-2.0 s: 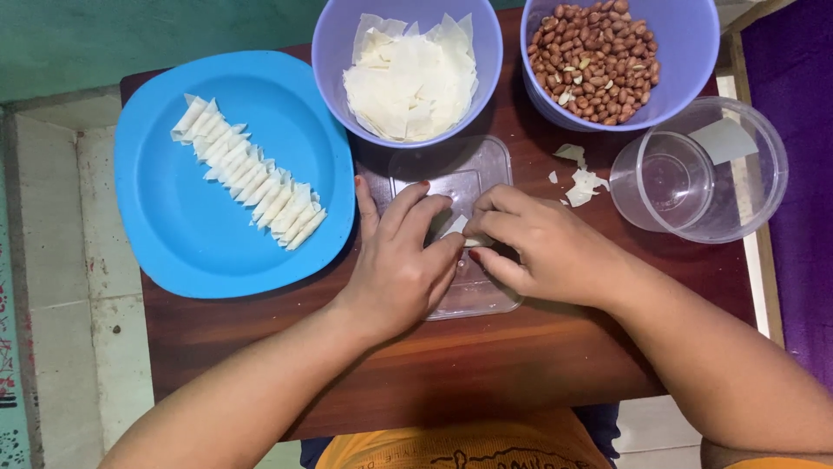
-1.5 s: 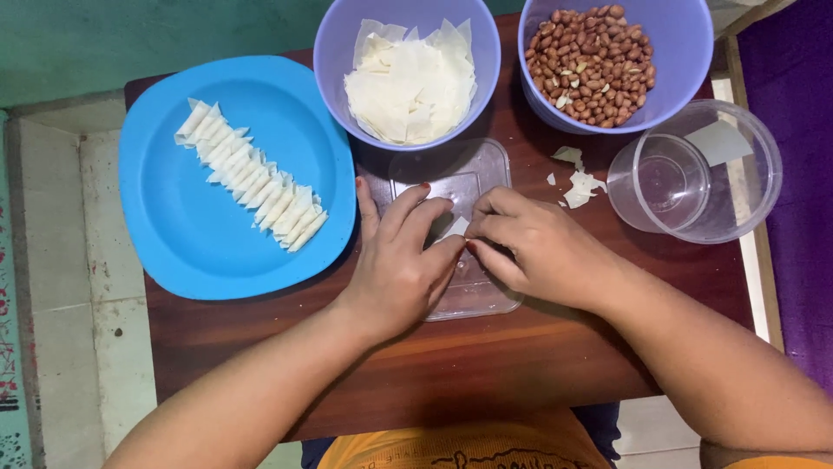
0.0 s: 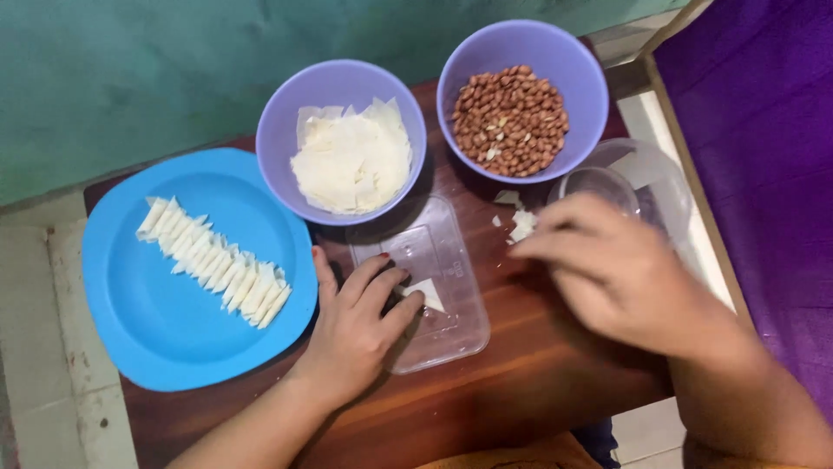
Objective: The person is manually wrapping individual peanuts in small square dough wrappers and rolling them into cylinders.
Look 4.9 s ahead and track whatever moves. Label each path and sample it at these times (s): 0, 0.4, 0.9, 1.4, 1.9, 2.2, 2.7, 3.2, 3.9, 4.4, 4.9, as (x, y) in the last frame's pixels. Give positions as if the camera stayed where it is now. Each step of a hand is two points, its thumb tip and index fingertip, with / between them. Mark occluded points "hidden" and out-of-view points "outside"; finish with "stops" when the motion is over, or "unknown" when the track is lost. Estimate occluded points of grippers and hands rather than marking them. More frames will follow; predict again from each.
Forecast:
small white dough wrapper: (423, 293) (417, 294) (418, 295) (419, 295) (436, 299) (439, 295) (443, 292) (444, 290) (444, 286) (442, 282) (430, 288)
left hand: (402, 304)/(414, 297) (401, 308)/(411, 299) (400, 302)/(411, 296) (399, 304)/(411, 294) (461, 350)/(425, 285) (467, 361)/(434, 280) (471, 354)/(439, 264) (469, 351)/(443, 259) (472, 342)/(446, 250) (461, 325)/(439, 241) (426, 302)/(435, 271)
right hand: (561, 258)/(516, 248) (464, 281)/(435, 283) (460, 288)/(429, 280) (464, 292)/(432, 284) (478, 262)/(451, 277) (478, 259)/(452, 275) (485, 253)/(460, 274) (481, 250)/(459, 258) (481, 245)/(453, 257) stops

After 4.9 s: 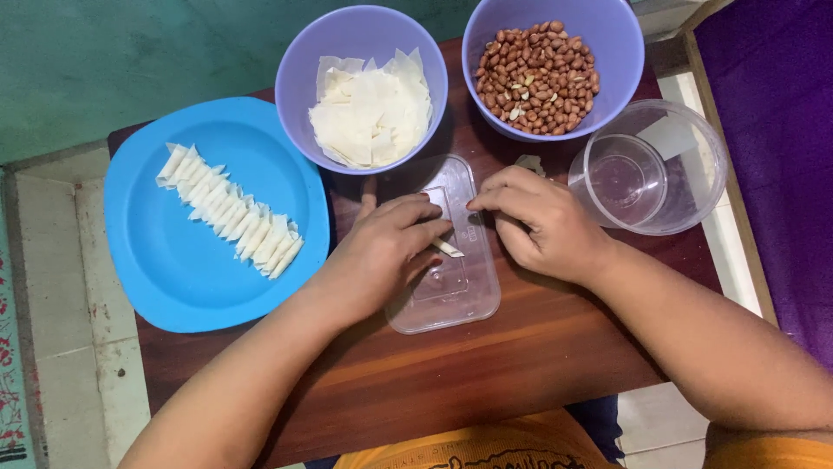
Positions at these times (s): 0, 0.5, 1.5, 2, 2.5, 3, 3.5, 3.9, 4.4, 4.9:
small white dough wrapper: (445, 246) (446, 232) (432, 281) (417, 281) (415, 278) (419, 267) (312, 236) (231, 213) hidden hidden
left hand: (441, 260)/(451, 229) (433, 241)/(446, 211) (415, 290)/(410, 266) (410, 283)/(406, 261) (413, 278)/(414, 259) (421, 283)/(420, 255) (360, 241)/(361, 235) (213, 224)/(223, 220) (234, 235)/(247, 231) (238, 224)/(252, 219)
right hand: (498, 203)/(471, 207) (499, 204)/(474, 204) (428, 294)/(415, 231) (434, 289)/(423, 231) (430, 293)/(415, 220) (434, 272)/(419, 204) (444, 266)/(431, 202) (442, 267)/(429, 219) (443, 265)/(430, 226) (438, 265)/(425, 233)

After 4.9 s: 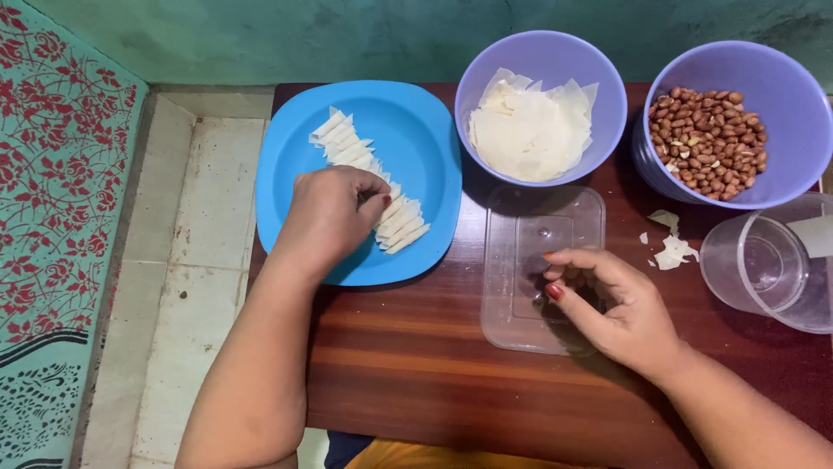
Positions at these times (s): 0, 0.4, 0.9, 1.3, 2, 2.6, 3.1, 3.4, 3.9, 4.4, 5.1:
small white dough wrapper: hidden hidden hidden hidden hidden hidden hidden hidden hidden (566, 101) (550, 278)
left hand: (376, 198)/(387, 197) (382, 199)/(388, 193) (384, 183)/(388, 181) (482, 150)/(485, 150) (522, 106)/(543, 83) (573, 123)/(562, 117) (564, 91)/(552, 93) (484, 86)/(494, 85) (514, 127)/(542, 114) (543, 117)/(543, 107) (534, 280)/(535, 256)
right hand: (555, 292)/(551, 258) (554, 290)/(549, 264) (553, 295)/(552, 299) (593, 265)/(571, 253) (584, 266)/(567, 259) (582, 271)/(565, 267) (582, 272)/(566, 269) (577, 273)/(562, 271) (582, 272)/(564, 271) (582, 271)/(564, 269) (566, 288)/(562, 270)

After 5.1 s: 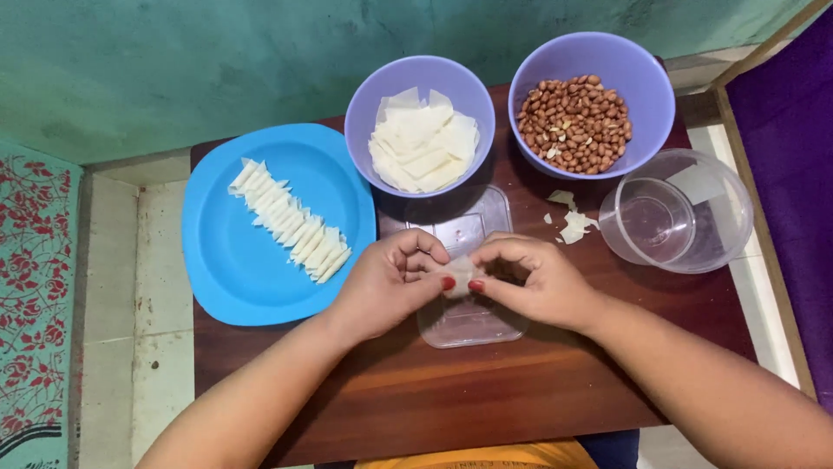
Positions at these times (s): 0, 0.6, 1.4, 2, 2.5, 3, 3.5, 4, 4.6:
left hand: (447, 281)/(445, 258) (472, 318)/(451, 299) (487, 368)/(466, 310) (490, 366)/(466, 301) (492, 362)/(468, 292) (486, 344)/(452, 268) (481, 349)/(456, 283) (483, 348)/(455, 280) (486, 347)/(463, 282)
right hand: (473, 282)/(466, 267) (513, 250)/(476, 254) (468, 323)/(440, 280) (482, 306)/(460, 251) (479, 307)/(462, 244) (478, 318)/(454, 258) (481, 329)/(448, 266) (501, 286)/(468, 266) (506, 275)/(475, 266)

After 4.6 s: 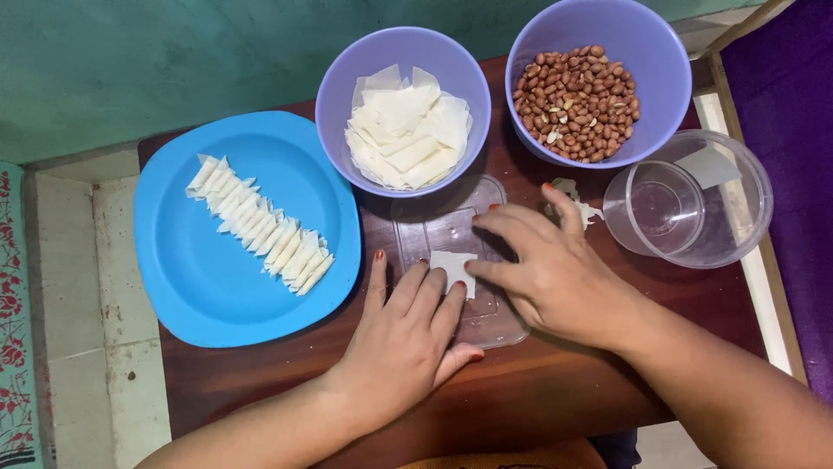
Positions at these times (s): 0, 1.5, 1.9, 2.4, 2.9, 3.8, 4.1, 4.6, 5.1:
left hand: (486, 354)/(458, 285) (475, 348)/(447, 284) (468, 337)/(451, 292) (435, 322)/(453, 285) (447, 321)/(457, 297) (455, 321)/(455, 301) stops
right hand: (505, 274)/(471, 267) (510, 270)/(473, 265) (510, 270)/(471, 258) (743, 180)/(730, 169) (664, 76)/(632, 83) (596, 105)/(582, 49) (571, 156)/(552, 71) (559, 87)/(535, 64) (536, 135)/(511, 96)

